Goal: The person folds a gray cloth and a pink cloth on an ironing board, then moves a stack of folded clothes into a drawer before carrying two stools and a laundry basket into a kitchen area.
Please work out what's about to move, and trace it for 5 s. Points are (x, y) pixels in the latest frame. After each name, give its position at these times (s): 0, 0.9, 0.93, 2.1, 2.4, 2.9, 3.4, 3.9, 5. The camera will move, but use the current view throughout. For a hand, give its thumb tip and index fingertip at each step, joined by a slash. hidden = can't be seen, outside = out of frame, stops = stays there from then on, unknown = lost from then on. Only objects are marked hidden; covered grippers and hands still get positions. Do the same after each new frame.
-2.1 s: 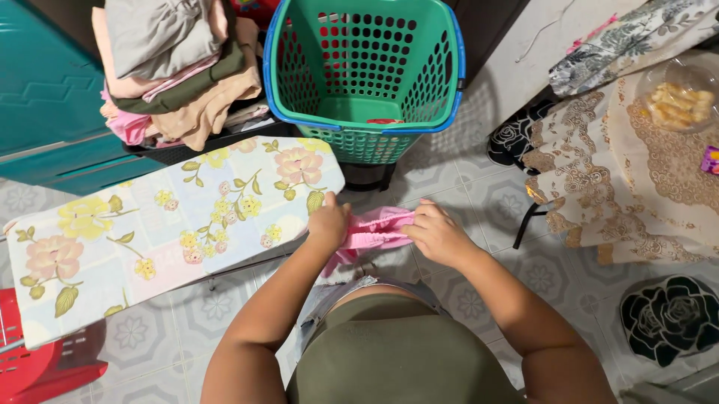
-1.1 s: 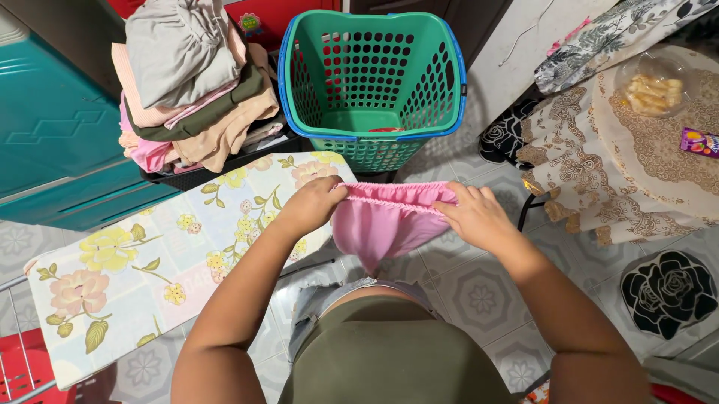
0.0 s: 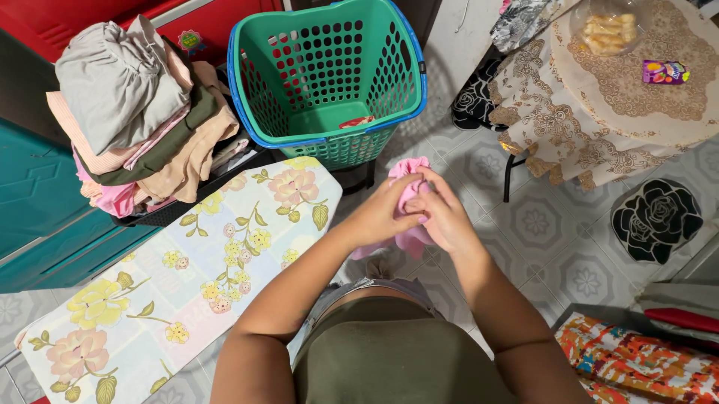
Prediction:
pink garment: (409, 208) (386, 212) (385, 210) (239, 268) (258, 261) (226, 283) (211, 297) (154, 239) (144, 81)
left hand: (415, 219)/(417, 177) (314, 234)/(315, 197) (307, 237)/(305, 200) (179, 293)/(170, 277) (228, 308)/(218, 293) (170, 328)/(186, 324) (181, 320)/(186, 323) (60, 257)/(80, 235) (140, 261)/(139, 258)
right hand: (424, 192)/(420, 172) (434, 180)/(434, 173) (430, 172)/(430, 165) (319, 217)/(348, 197) (320, 229)/(336, 218) (237, 270)/(232, 248) (237, 285)/(230, 270) (188, 233)/(183, 209) (246, 184)/(235, 170)

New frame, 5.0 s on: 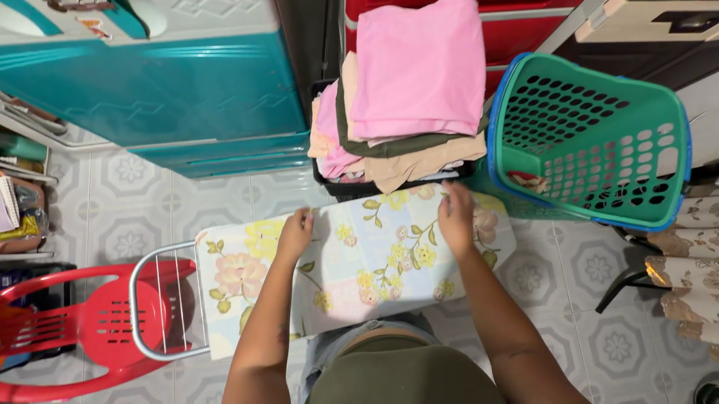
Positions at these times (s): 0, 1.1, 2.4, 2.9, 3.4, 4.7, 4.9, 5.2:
pink garment: (418, 70) hidden hidden hidden hidden (391, 148) (380, 150) (385, 137)
floral ironing board: (351, 260) (352, 256) (402, 300) (445, 301) (444, 317) (605, 244) stops
left hand: (312, 215)/(308, 209) (308, 326)/(291, 295) (226, 349)/(222, 350) (285, 337)/(287, 343) (313, 334)/(316, 334) (385, 182)/(376, 141) (376, 191)/(367, 150) (370, 158)/(361, 115)
right hand: (443, 201)/(443, 186) (382, 307)/(389, 291) (411, 321)/(420, 318) (443, 353)/(459, 348) (320, 301)/(317, 290) (391, 159)/(395, 130) (385, 159)/(387, 135) (410, 118)/(412, 94)

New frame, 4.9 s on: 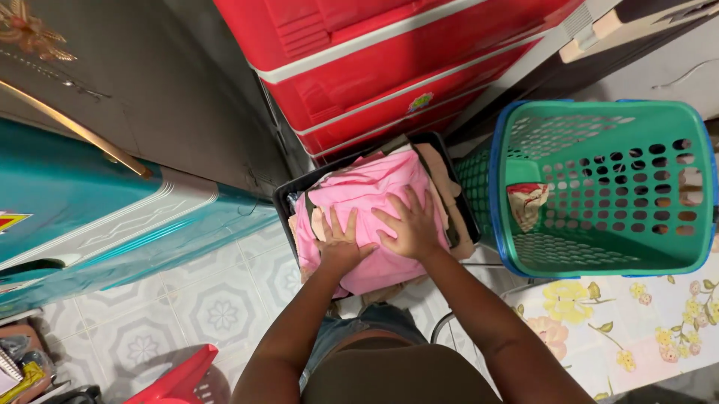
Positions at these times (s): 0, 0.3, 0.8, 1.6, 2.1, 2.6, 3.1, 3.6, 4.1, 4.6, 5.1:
pink garment: (371, 219) (373, 212) (334, 246) stops
black basket of folded clothes: (376, 219) (376, 219) (375, 218) (383, 225) (310, 308) outside outside (15, 387) (28, 351) (43, 337) (5, 349)
left hand: (378, 252)/(356, 211) (365, 238)/(342, 197) (292, 225)/(291, 230) (296, 230)/(313, 227) (218, 347)/(231, 334) outside outside outside outside/(70, 394) (82, 381)/(96, 367) outside/(49, 398)
right hand: (379, 233)/(374, 212) (396, 207)/(391, 184) (444, 152)/(455, 160) (418, 158)/(412, 165) (369, 225)/(364, 230) (191, 297)/(195, 297) (53, 312)/(66, 306) (15, 292)/(29, 287) (10, 282)/(24, 281) (10, 290)/(21, 286) outside/(7, 276)

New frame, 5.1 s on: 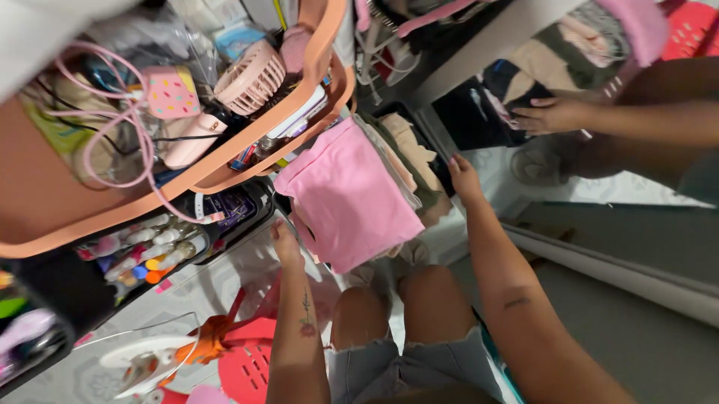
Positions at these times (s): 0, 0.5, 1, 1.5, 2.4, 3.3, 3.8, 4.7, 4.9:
left hand: (279, 218)/(282, 215) (393, 310)/(389, 293) outside outside outside outside outside outside outside
right hand: (446, 149)/(450, 143) (469, 323)/(466, 303) outside outside outside outside outside outside outside

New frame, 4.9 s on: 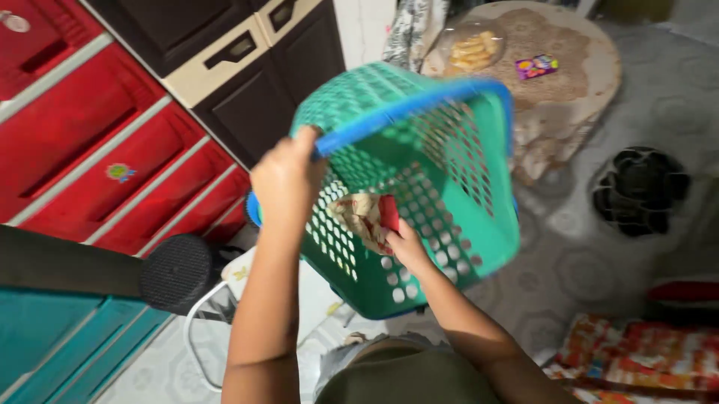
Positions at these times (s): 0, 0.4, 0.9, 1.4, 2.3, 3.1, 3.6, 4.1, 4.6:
green laundry basket with blue handles: (395, 189) (370, 119) (331, 82) (359, 70) (650, 76) (639, 23) (543, 35) (518, 37) (515, 38)
crumpled tan and red paper wrapper: (366, 219) (547, 194) (526, 140) (526, 127) outside (692, 68) outside (434, 54) (444, 80)
left hand: (323, 156)/(314, 139) (328, 154)/(307, 162) (325, 106)/(311, 98) (407, 36)/(384, 24) outside outside (587, 6)/(573, 3) (556, 2)/outside (546, 4)/(542, 4)
right hand: (384, 229)/(384, 223) (580, 211)/(574, 203) (562, 142)/(555, 136) (556, 118)/(551, 118) outside outside outside outside outside

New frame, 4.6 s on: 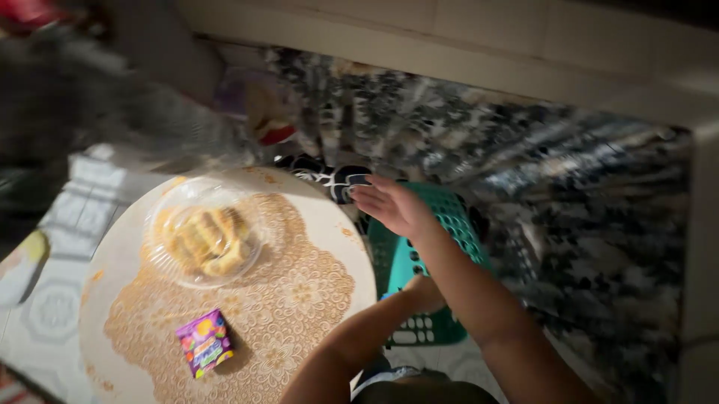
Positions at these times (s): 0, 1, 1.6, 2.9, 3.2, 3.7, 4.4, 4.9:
green laundry basket with blue handles: (427, 264) (473, 250) (457, 201) (441, 195) (451, 202) stops
crumpled tan and red paper wrapper: (270, 116) (270, 116) (270, 116) (362, 180) (324, 153) (257, 110) hidden hidden
left hand: (443, 299)/(453, 290) (453, 240)/(447, 237) (399, 213)/(392, 216) (360, 191)/(357, 187) (339, 157)/(324, 157) (267, 102)/(250, 99) (521, 309)/(527, 304) outside
right hand: (381, 182)/(368, 177) (426, 303)/(433, 291) (425, 263)/(422, 257) (385, 202)/(378, 194) (429, 195)/(425, 180) (447, 195)/(446, 177) (591, 340)/(603, 328) outside

